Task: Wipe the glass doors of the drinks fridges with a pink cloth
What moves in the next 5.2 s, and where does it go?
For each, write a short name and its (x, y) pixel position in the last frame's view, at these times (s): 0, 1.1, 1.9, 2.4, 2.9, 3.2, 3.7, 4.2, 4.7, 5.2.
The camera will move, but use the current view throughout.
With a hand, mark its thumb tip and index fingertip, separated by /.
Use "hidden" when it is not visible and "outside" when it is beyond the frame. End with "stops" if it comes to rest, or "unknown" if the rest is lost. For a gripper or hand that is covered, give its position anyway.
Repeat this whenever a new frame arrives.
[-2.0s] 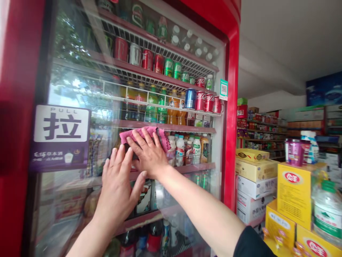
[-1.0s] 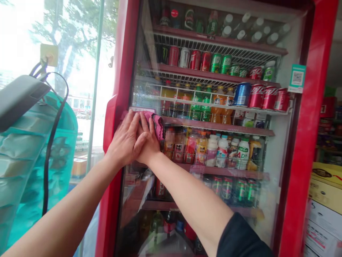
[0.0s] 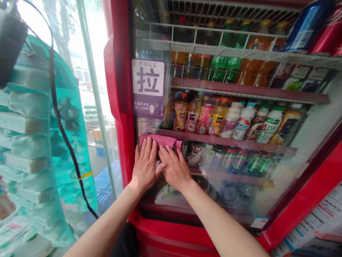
pink cleaning cloth: (161, 146) (196, 121) (234, 79) (225, 129) (231, 138) (269, 79) (262, 114) (251, 154) (312, 76) (291, 131)
left hand: (164, 161)/(156, 142) (192, 137)/(195, 118) (227, 104)/(237, 76) (220, 145)/(227, 127) (226, 151)/(235, 135) (258, 102)/(274, 75) (253, 132)/(266, 112) (243, 169)/(256, 156) (296, 106)/(326, 79) (279, 148)/(303, 133)
right hand: (161, 165)/(157, 151) (198, 141)/(199, 125) (225, 107)/(232, 84) (220, 148)/(230, 133) (226, 155)/(234, 140) (261, 101)/(266, 79) (256, 131)/(269, 114) (245, 168)/(251, 154) (295, 101)/(306, 76) (283, 147)/(288, 131)

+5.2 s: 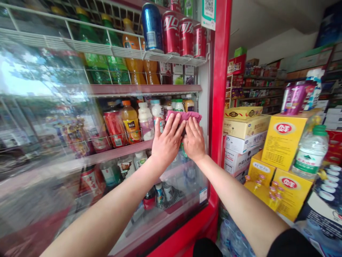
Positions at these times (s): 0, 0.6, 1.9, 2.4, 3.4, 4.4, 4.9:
pink cleaning cloth: (184, 120) (189, 135) (206, 110) (200, 135) (83, 174) (25, 205) (86, 178)
left hand: (181, 138)/(187, 120) (183, 152)/(192, 138) (205, 125)/(212, 112) (195, 150)/(203, 136) (91, 197)/(78, 174) (49, 200)/outside (98, 183)/(72, 163)
right hand: (187, 134)/(184, 120) (189, 151)/(189, 135) (208, 122)/(206, 111) (197, 147)/(199, 134) (96, 194)/(86, 178) (93, 233)/(81, 226) (83, 234)/(84, 198)

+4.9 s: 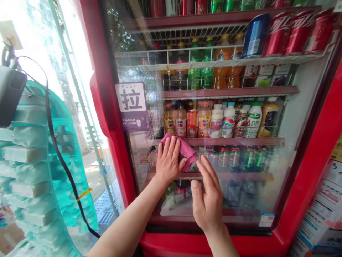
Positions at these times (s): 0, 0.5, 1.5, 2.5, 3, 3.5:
pink cleaning cloth: (180, 151) (167, 134) (150, 107) (164, 94) (218, 107) (202, 102)
left hand: (184, 157)/(176, 139) (178, 140)/(161, 124) (164, 112)/(141, 91) (179, 96)/(154, 75) (229, 122)/(231, 91) (187, 124)/(177, 95)
right hand: (194, 181)/(197, 161) (197, 176)/(199, 160) (198, 174)/(197, 161) (210, 176)/(209, 164) (237, 148)/(230, 135) (192, 114)/(187, 103)

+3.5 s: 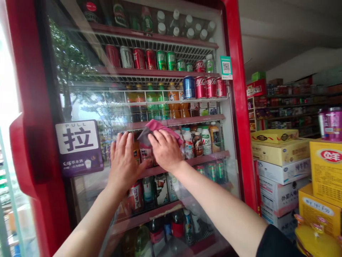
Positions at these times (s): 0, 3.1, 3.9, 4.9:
pink cleaning cloth: (159, 134) (225, 133) (232, 143) (227, 154)
left hand: (148, 156)/(133, 131) (170, 178)/(156, 158) (174, 184)/(160, 163) (168, 220)/(155, 197)
right hand: (151, 146)/(146, 136) (217, 135)/(227, 125) (223, 147)/(233, 136) (218, 156)/(231, 148)

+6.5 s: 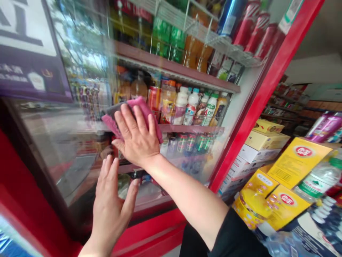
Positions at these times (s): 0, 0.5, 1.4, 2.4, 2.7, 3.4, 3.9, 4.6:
pink cleaning cloth: (133, 121) (195, 109) (192, 86) (14, 28) (23, 50) (61, 132) (80, 140) (164, 125)
left hand: (137, 180)/(120, 157) (128, 157)/(98, 128) (96, 158)/(41, 124) (32, 181)/outside (48, 186)/outside (25, 251)/outside (70, 233)/(37, 204) (141, 200)/(131, 175)
right hand: (115, 140)/(115, 113) (182, 121)/(191, 102) (168, 94)/(192, 72) outside outside (21, 161)/outside (50, 164)/(32, 135) (145, 138)/(151, 117)

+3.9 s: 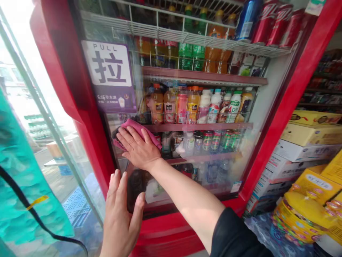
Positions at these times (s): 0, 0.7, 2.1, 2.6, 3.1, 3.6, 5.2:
pink cleaning cloth: (136, 137) (193, 123) (264, 119) (266, 102) (220, 90) (161, 86) (157, 73)
left hand: (142, 195)/(126, 173) (181, 182)/(173, 161) unknown
right hand: (122, 153)/(115, 134) (179, 134)/(182, 117) (251, 123)/(265, 111) (251, 103)/(273, 92) (200, 98)/(221, 77) (141, 100)/(153, 72) unknown

